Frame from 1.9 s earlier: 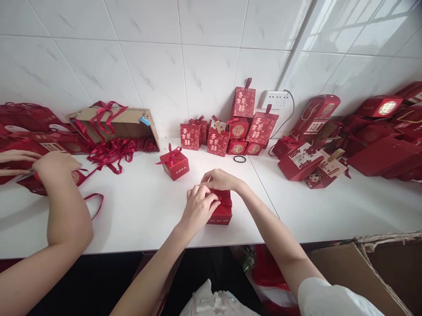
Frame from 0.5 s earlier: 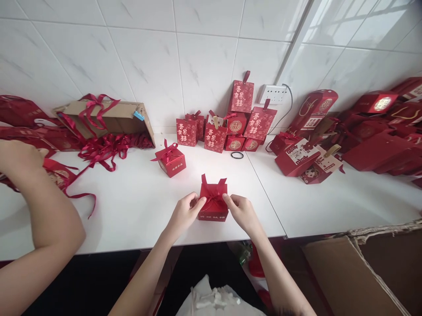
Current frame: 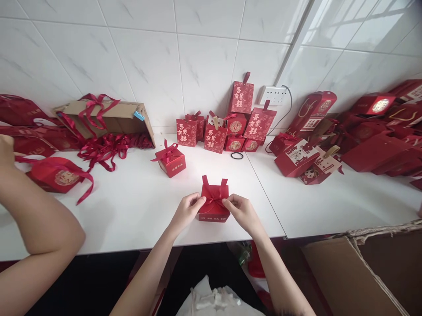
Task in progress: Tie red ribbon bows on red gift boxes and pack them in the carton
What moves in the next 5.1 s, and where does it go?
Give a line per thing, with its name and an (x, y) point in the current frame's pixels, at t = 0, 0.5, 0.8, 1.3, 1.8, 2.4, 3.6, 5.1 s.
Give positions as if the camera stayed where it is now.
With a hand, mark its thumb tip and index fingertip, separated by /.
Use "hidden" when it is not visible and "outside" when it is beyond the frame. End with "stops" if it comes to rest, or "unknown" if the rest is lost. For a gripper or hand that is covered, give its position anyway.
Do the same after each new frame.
red gift box with ribbon bow: (214, 205) (216, 204) (216, 204) (217, 205) (218, 205) (218, 205) (205, 205) (209, 206)
left hand: (206, 197)/(195, 208) (205, 198)/(194, 208) (205, 199)/(193, 208) (212, 198)/(212, 198) (215, 199)/(217, 202) (215, 199)/(218, 198) (188, 198)/(189, 192) (198, 195)/(196, 189)
right hand: (222, 198)/(228, 209) (229, 198)/(236, 208) (231, 199)/(239, 210) (234, 189)/(229, 196) (233, 187)/(233, 184) (217, 181)/(216, 178) (218, 213)/(217, 226) (205, 225)/(211, 235)

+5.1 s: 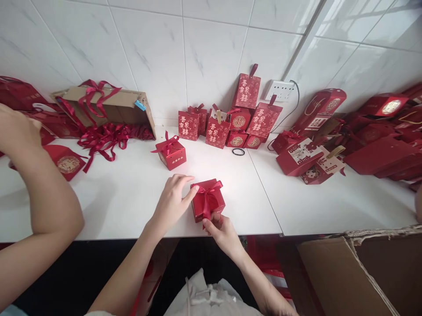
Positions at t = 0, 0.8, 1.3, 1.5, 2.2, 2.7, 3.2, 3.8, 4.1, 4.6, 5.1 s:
left hand: (197, 189)/(195, 183) (195, 186)/(195, 196) unknown
right hand: (203, 219)/(208, 228) (217, 180)/(224, 192) (224, 186)/(226, 199) (228, 190)/(228, 191) (203, 214)/(200, 207) (206, 215)/(203, 214) (203, 214)/(200, 215) (227, 208)/(230, 222) (227, 210)/(229, 215) (236, 209)/(236, 217) (215, 186)/(220, 191)

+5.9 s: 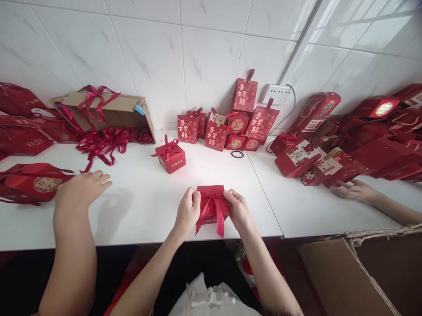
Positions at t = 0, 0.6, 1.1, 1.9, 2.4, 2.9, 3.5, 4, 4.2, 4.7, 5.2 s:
left hand: (198, 191)/(194, 202) (202, 189)/(191, 200) (204, 202)/(199, 214) (205, 197)/(212, 196) (213, 198)/(211, 201) (213, 198)/(211, 202) (213, 197)/(211, 199) (203, 190)/(197, 198) (201, 194)/(195, 207) stops
right hand: (224, 190)/(230, 201) (224, 189)/(230, 203) (222, 206)/(226, 198) (211, 213)/(206, 214) (213, 219)/(204, 223) (212, 224)/(203, 229) (208, 243)/(208, 233) (215, 186)/(224, 195) (218, 189)/(223, 198) (219, 197)/(222, 194) (218, 191)/(224, 200)

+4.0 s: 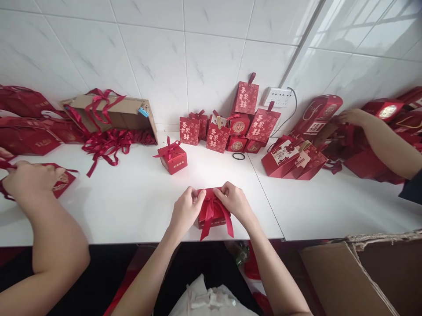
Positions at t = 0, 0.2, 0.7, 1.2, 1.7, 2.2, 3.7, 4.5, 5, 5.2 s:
red gift box with ribbon bow: (212, 208) (212, 209) (211, 207) (212, 208) (212, 208) (212, 204) (215, 207) (264, 213) (319, 235) (336, 238)
left hand: (203, 191)/(197, 199) (201, 195)/(195, 207) (201, 195)/(197, 207) (202, 195)/(193, 207) (200, 196)/(195, 208) (203, 195)/(195, 207) (207, 190)/(203, 192) (272, 240)/(277, 241) (326, 272)/(339, 278) (349, 275)/(358, 278)
right hand: (215, 188)/(224, 196) (218, 190)/(223, 199) (218, 198)/(222, 195) (218, 192)/(224, 201) (223, 190)/(227, 200) (210, 221)/(202, 215) (220, 221)/(230, 185) (260, 228)/(306, 200) (306, 248)/(391, 233) (316, 248)/(411, 237)

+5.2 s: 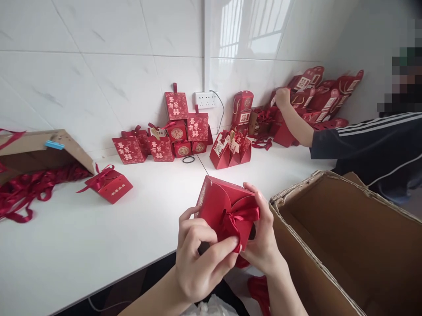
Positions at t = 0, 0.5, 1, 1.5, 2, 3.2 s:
red gift box with ribbon bow: (227, 213) (253, 199) (263, 213) (247, 212) (251, 218) (380, 258)
left hand: (230, 242)/(236, 241) (203, 190)/(207, 195) (216, 197)/(217, 204) (234, 199)/(229, 195) (231, 203)/(230, 208) (283, 213)/(283, 218)
right hand: (229, 227)/(259, 193) (263, 214)/(276, 189) (289, 215)/(265, 202) (244, 225)/(273, 198) (250, 231)/(281, 205) outside/(395, 257)

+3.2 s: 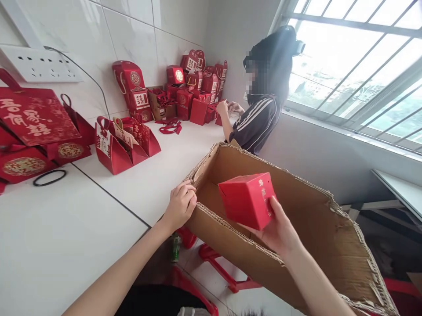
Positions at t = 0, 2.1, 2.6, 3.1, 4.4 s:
red gift box with ribbon bow: (247, 200) hidden hidden hidden (206, 187)
left hand: (194, 198)/(197, 202) (124, 210)/(123, 207) unknown
right hand: (267, 195)/(253, 195) outside (109, 213)/(120, 210) unknown

